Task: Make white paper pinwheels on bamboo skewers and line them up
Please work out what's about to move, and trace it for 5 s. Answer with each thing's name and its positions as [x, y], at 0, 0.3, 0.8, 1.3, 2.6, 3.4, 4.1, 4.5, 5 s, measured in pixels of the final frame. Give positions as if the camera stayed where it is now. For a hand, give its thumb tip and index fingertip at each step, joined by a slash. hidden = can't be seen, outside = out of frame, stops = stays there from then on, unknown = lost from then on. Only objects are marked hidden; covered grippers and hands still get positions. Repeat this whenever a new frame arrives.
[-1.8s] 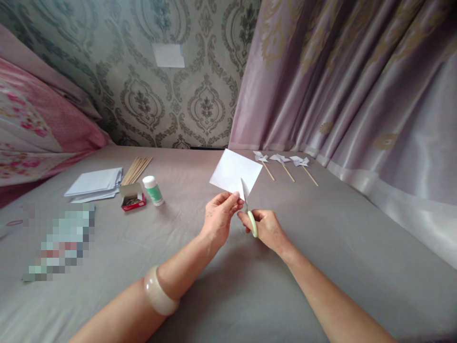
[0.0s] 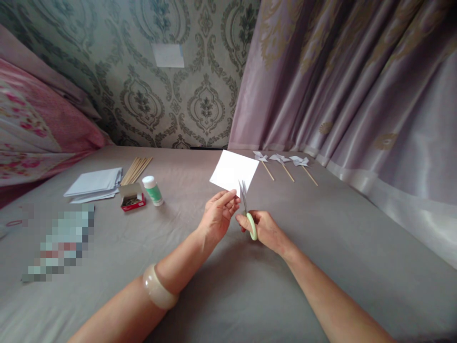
white paper square: [234, 172] [222, 171] [239, 185] [243, 195] [231, 171] stops
scissors with pale green handles: [246, 211] [257, 201] [281, 188] [273, 192] [259, 201] [243, 215] stops
left hand: [236, 191]/[232, 195] [226, 188]/[220, 192] [231, 197]/[227, 198] [228, 196]/[229, 194] [233, 190]/[228, 196] stops
right hand: [234, 219]/[246, 230] [242, 208]/[247, 213] [265, 191]/[266, 202] [257, 198]/[261, 208] [251, 202]/[251, 218] [235, 220]/[240, 236] [233, 221]/[242, 235] stops

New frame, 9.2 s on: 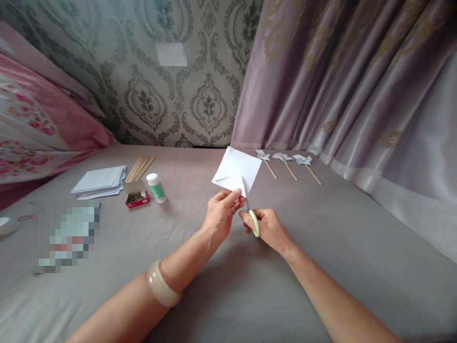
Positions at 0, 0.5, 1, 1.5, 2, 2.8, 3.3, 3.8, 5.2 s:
white paper square: [237, 171] [236, 171] [236, 171] [234, 171] [222, 172] [246, 190] [245, 188] [249, 182] [235, 167]
scissors with pale green handles: [249, 209] [249, 209] [249, 209] [249, 209] [256, 208] [279, 189] [268, 195] [271, 195] [247, 210]
left hand: [244, 190]/[238, 197] [243, 190]/[238, 198] [243, 190]/[238, 197] [240, 190]/[233, 197] [222, 186]/[217, 189] [237, 200]/[230, 200] [230, 188]/[230, 189] [249, 203]/[244, 206] [239, 187]/[235, 191]
right hand: [238, 214]/[247, 229] [239, 215]/[248, 230] [239, 215]/[248, 230] [237, 215]/[245, 228] [246, 209]/[251, 223] [262, 198]/[271, 204] [253, 204]/[262, 211] [254, 200]/[260, 207] [238, 215]/[244, 229]

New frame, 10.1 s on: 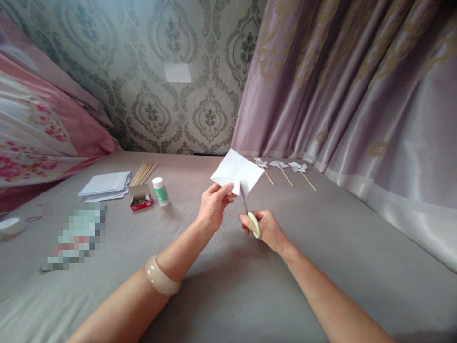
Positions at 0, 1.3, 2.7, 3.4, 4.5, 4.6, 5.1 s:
white paper square: [237, 172] [232, 176] [230, 180] [232, 180] [231, 178] [231, 178] [226, 180]
scissors with pale green handles: [248, 211] [249, 211] [245, 211] [245, 212] [244, 213] [244, 213] [253, 223]
right hand: [237, 216]/[246, 231] [241, 218]/[252, 231] [243, 213]/[242, 233] [239, 214]/[241, 235] [234, 218]/[244, 235] [233, 218]/[244, 235] [246, 238]/[256, 243]

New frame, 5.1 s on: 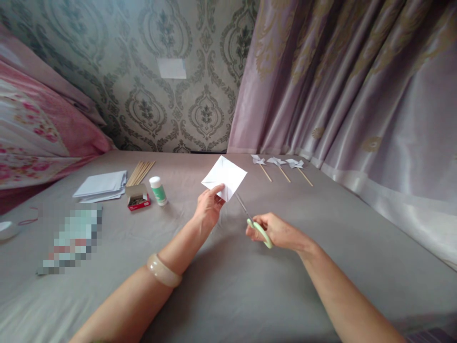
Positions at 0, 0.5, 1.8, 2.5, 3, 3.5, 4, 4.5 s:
white paper square: [224, 178] [233, 194] [229, 208] stops
scissors with pale green handles: [251, 220] [336, 217] [290, 210] [298, 210] stops
green and white glue stick: [158, 191] [158, 191] [158, 191] [158, 191] [156, 191] [184, 186] [232, 193] [254, 184]
left hand: [225, 185]/[220, 184] [231, 199]/[230, 194] [218, 198]/[220, 202] [164, 193]/[155, 194] [165, 193]/[156, 192] [191, 190]/[186, 187] [238, 196]/[234, 194] [227, 214]/[229, 216]
right hand: [244, 235]/[255, 240] [324, 227]/[348, 236] [293, 219]/[295, 220] [240, 213]/[235, 212] [232, 219]/[226, 217] [233, 213]/[228, 209] [234, 202]/[233, 198] [256, 179]/[257, 182]

